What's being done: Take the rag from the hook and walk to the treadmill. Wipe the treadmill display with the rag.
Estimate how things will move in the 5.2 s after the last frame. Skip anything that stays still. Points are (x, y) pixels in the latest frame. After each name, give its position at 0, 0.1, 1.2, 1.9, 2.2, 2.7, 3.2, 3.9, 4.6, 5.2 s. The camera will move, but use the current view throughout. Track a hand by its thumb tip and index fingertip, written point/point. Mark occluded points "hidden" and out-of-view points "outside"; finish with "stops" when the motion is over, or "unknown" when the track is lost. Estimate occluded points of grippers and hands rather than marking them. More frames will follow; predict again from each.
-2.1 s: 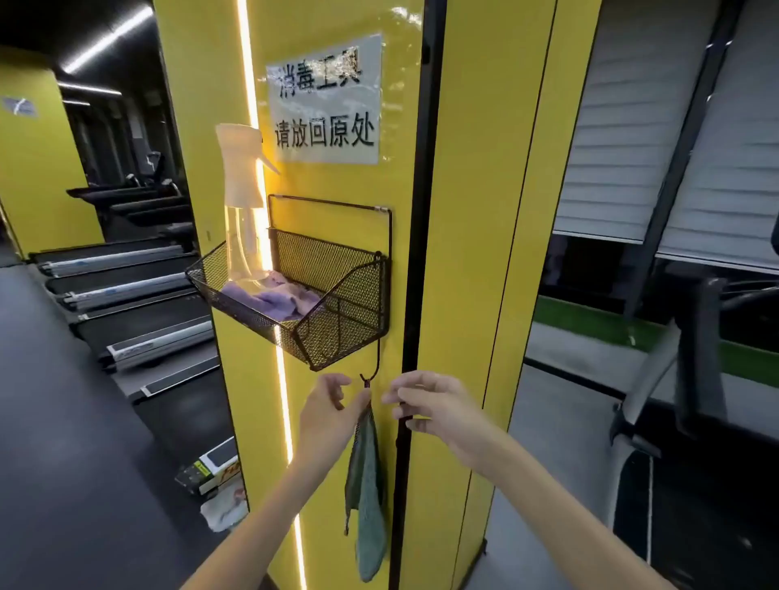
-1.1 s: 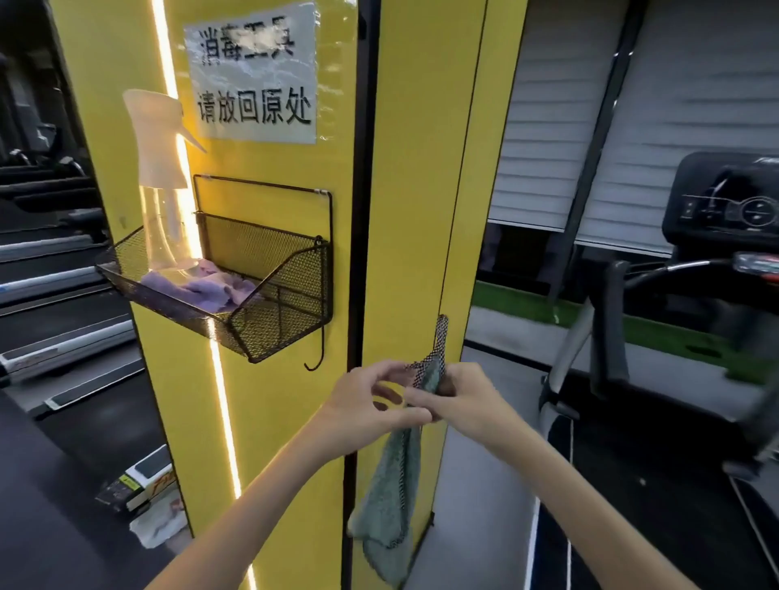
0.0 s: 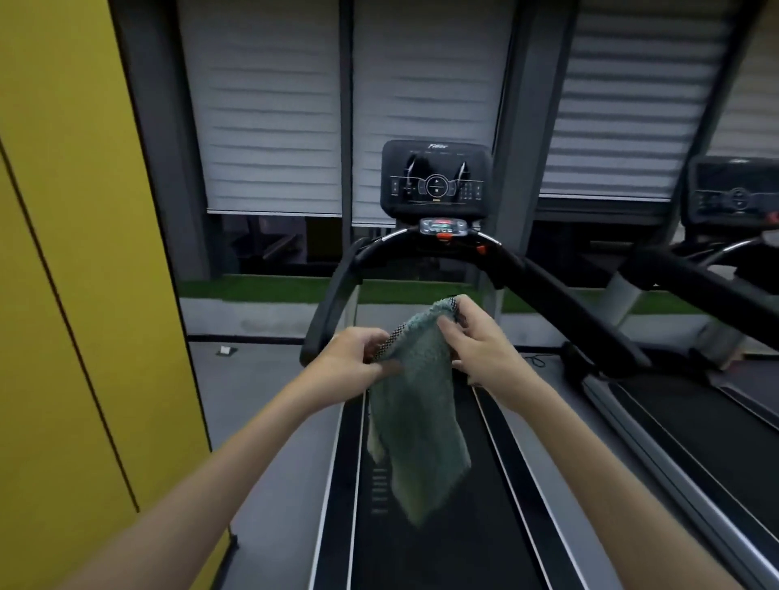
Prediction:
green cleaning rag: (417, 411) (446, 388) (486, 208) (491, 183) (483, 185) (465, 178) (468, 165) (477, 166) (477, 170) (477, 159)
left hand: (401, 363)/(405, 359) (420, 334)/(428, 345) (467, 197)/(466, 184) (471, 175)/(470, 184) (457, 187)/(458, 177) (442, 169)/(441, 173) (472, 147)/(469, 162) (475, 159)/(478, 150) (473, 170)/(473, 166) (471, 165)/(473, 162)
right hand: (437, 314)/(438, 328) (471, 301)/(473, 317) (509, 177)/(501, 173) (521, 167)/(518, 161) (507, 183)/(505, 173) (486, 171)/(489, 177) (468, 155)/(464, 158) (481, 164)/(481, 152) (482, 174)/(479, 168) (482, 155)/(478, 154)

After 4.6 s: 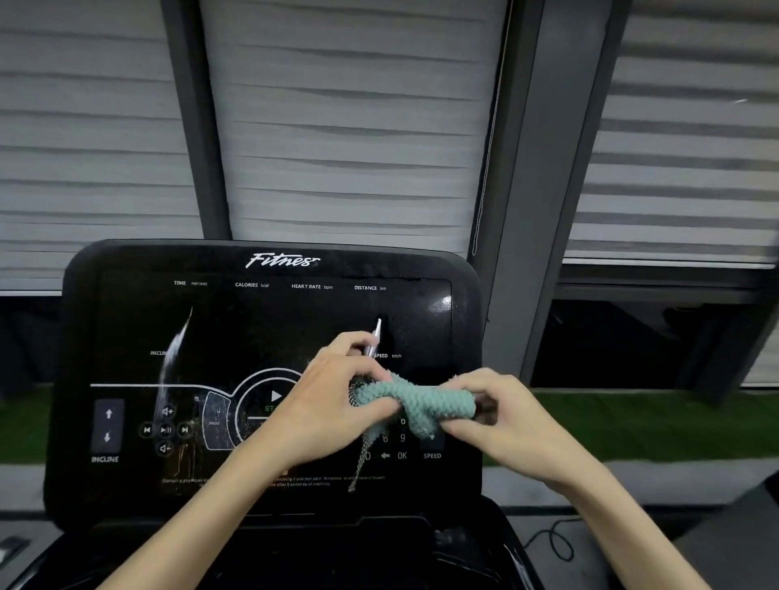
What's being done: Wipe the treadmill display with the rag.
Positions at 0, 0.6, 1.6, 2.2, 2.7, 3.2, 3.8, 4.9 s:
green cleaning rag: (417, 401) (417, 361) (434, 298) (434, 278) (439, 495) (433, 301) (432, 326) (409, 266)
left hand: (399, 402)/(398, 394) (394, 362)/(401, 351) (342, 294)/(337, 257) (341, 291)/(338, 254) (340, 290)/(337, 252) (341, 290)/(337, 251) (332, 288)/(333, 252) (244, 274)/(242, 237)
right hand: (439, 426)/(426, 397) (431, 373)/(418, 343) (465, 317)/(444, 288) (486, 302)/(449, 270) (497, 523)/(441, 482) (486, 335)/(448, 292) (491, 347)/(444, 316) (464, 292)/(428, 261)

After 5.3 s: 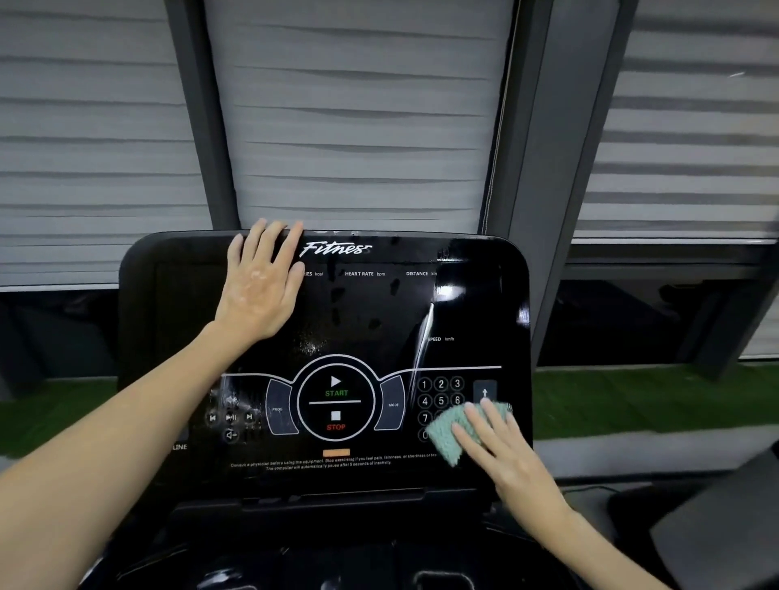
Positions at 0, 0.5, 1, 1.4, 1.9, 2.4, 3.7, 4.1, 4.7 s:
green cleaning rag: (454, 431) (450, 259) (441, 405) (418, 276) (412, 350) (396, 394) (367, 321) (374, 351) (357, 267)
left hand: (298, 263)/(292, 226) (295, 264)/(292, 229) (293, 265)/(290, 231) (266, 267)/(274, 230) (263, 263)/(257, 229) (260, 263)/(257, 231) (211, 274)/(217, 236) stops
right hand: (517, 456)/(460, 414) (507, 294)/(460, 256) (488, 415)/(445, 392) (470, 316)/(429, 278) (454, 356)/(419, 340) (439, 404)/(404, 386) (416, 321)/(380, 307) (420, 363)/(384, 337) (407, 294)/(368, 261)

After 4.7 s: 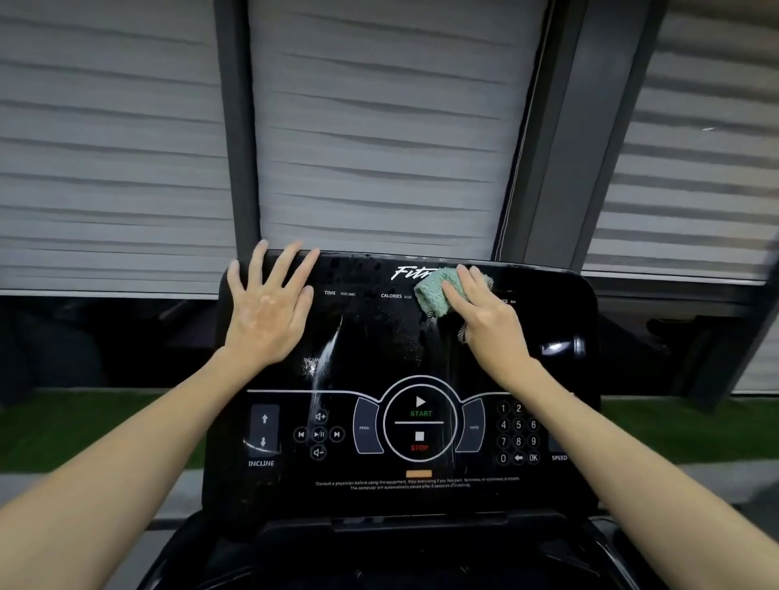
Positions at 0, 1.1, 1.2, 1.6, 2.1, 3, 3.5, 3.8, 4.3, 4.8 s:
green cleaning rag: (439, 292) (336, 483) (340, 499) (332, 289) (308, 442) (295, 503) (359, 361) (371, 340) (334, 243) (336, 268)
left hand: (306, 290)/(309, 254) (292, 296)/(291, 255) (293, 295)/(290, 254) (291, 295)/(280, 252) (289, 294)/(281, 253) (287, 295)/(282, 251) (377, 370)/(384, 330) (394, 345)/(367, 339) (336, 256)/(320, 222) (325, 281)/(328, 251)
right hand: (488, 320)/(452, 286) (374, 478)/(344, 469) (370, 496)/(348, 491) (375, 298)/(348, 283) (333, 432)/(316, 426) (337, 497)/(295, 491) (384, 353)/(388, 335) (422, 339)/(411, 333) (433, 274)/(427, 263) (416, 279)/(410, 256)

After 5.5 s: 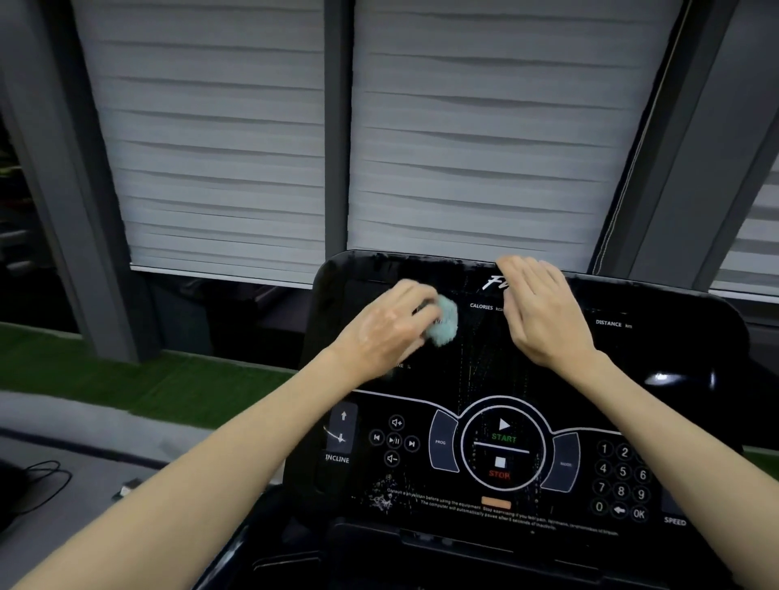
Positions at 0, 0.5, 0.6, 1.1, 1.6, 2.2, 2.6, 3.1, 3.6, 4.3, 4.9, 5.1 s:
green cleaning rag: (439, 320) (419, 425) (419, 423) (419, 387) (422, 340) (406, 398) (383, 488) (389, 293) (375, 441) (352, 490) (353, 348) (329, 485)
left hand: (412, 335)/(427, 315) (389, 431)/(412, 419) (387, 423)/(413, 412) (393, 393)/(411, 379) (392, 352)/(409, 335) (367, 399)/(395, 391) (335, 484)/(377, 478) (342, 298)/(376, 286) (335, 444)/(367, 429) (313, 497)/(351, 481) (313, 353)/(345, 340) (292, 475)/(329, 474)
right hand: (512, 289)/(505, 262) (513, 289)/(506, 260) (514, 289)/(505, 260) (514, 290)/(506, 261) (515, 290)/(506, 262) (515, 289)/(507, 262) (515, 289)/(506, 260) (514, 290)/(506, 258) (515, 291)/(507, 260) (476, 307)/(490, 268) (461, 311)/(475, 271) (461, 311)/(475, 271)

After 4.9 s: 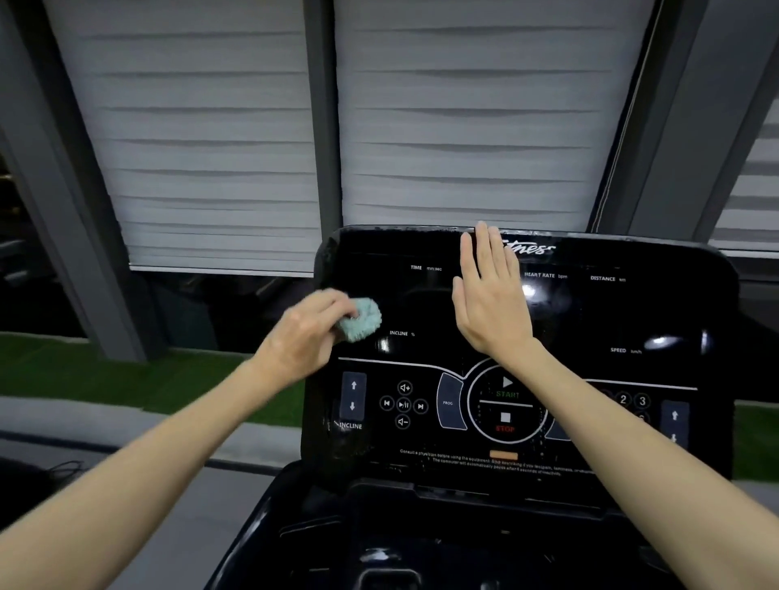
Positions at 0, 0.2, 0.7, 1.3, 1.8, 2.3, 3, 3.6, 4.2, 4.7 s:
green cleaning rag: (358, 320) (345, 449) (356, 287) (353, 267) (326, 458) (353, 274) (354, 308) (354, 421) (407, 229) (331, 213)
left hand: (320, 327)/(350, 313) (309, 442)/(344, 439) (313, 290)/(345, 281) (307, 271)/(342, 262) (287, 454)/(320, 452) (310, 279)/(342, 271) (313, 316)/(343, 303) (329, 431)/(349, 412) (407, 267)/(399, 234) (347, 308)/(330, 273)
right hand: (460, 277)/(471, 237) (460, 277)/(471, 237) (460, 277)/(470, 237) (461, 276)/(471, 236) (460, 276)/(470, 235) (461, 275)/(471, 234) (461, 275)/(471, 235) (461, 277)/(470, 241) (400, 239)/(394, 236) (336, 209)/(347, 228)

